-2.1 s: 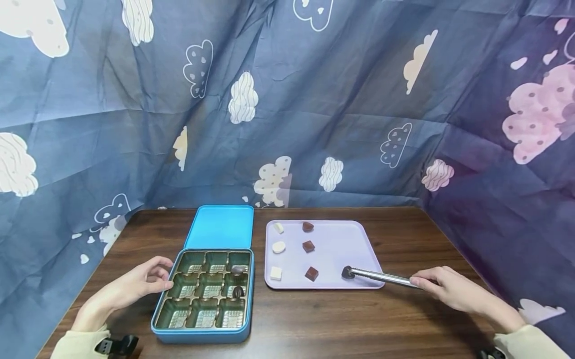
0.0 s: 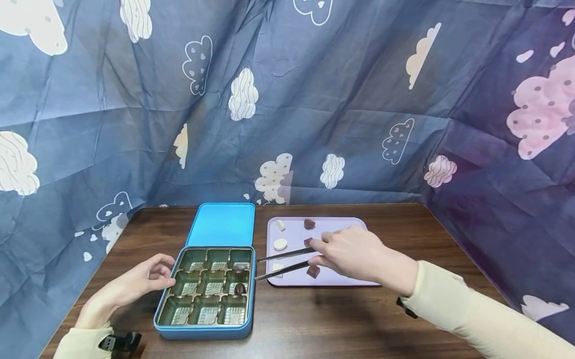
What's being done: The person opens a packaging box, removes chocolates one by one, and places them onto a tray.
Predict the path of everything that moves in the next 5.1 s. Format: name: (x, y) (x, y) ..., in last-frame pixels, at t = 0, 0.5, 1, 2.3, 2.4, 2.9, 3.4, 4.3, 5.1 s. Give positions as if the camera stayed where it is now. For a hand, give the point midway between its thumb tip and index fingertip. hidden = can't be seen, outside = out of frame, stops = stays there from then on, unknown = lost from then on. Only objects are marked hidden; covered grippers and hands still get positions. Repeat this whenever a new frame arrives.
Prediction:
metal tongs: (302, 258) (263, 268) (240, 285) (250, 259) (255, 254) (320, 231) (363, 227) (371, 234) (345, 225)
oval ridged dark chocolate: (240, 289) (240, 289) (238, 290) (236, 271) (238, 267) (301, 244) (341, 240) (343, 245) (343, 245)
right hand: (327, 256) (285, 266) (259, 269) (273, 244) (280, 240) (338, 225) (379, 222) (388, 233) (362, 227)

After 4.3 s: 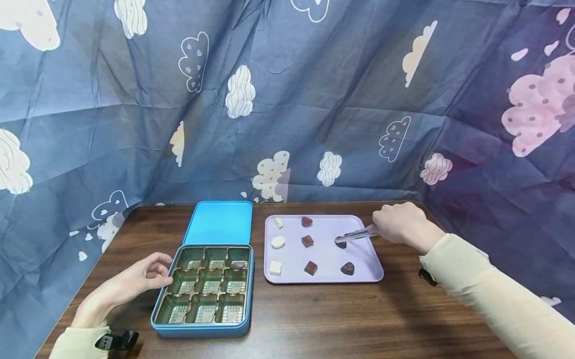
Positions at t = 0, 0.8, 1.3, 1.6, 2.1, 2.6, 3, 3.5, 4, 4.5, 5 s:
metal tongs: (368, 231) (342, 222) (301, 223) (281, 236) (267, 243) (253, 252) (255, 244) (268, 228) (304, 215) (341, 214) (362, 218)
rounded dark chocolate: (239, 265) (239, 265) (239, 265) (239, 265) (239, 265) (238, 264) (233, 260) (241, 243) (267, 228) (304, 218) (327, 218)
right hand: (385, 231) (359, 224) (321, 222) (302, 234) (289, 240) (271, 243) (277, 239) (288, 225) (323, 214) (359, 213) (382, 219)

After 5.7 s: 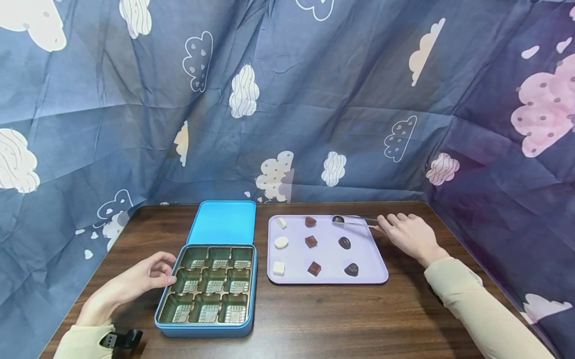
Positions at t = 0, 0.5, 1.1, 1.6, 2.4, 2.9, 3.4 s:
metal tongs: (372, 222) (375, 225) (380, 228) (389, 224) (432, 237) (429, 258) (426, 266)
right hand: (391, 223) (394, 226) (398, 228) (409, 225) (453, 244) (449, 259) (441, 275)

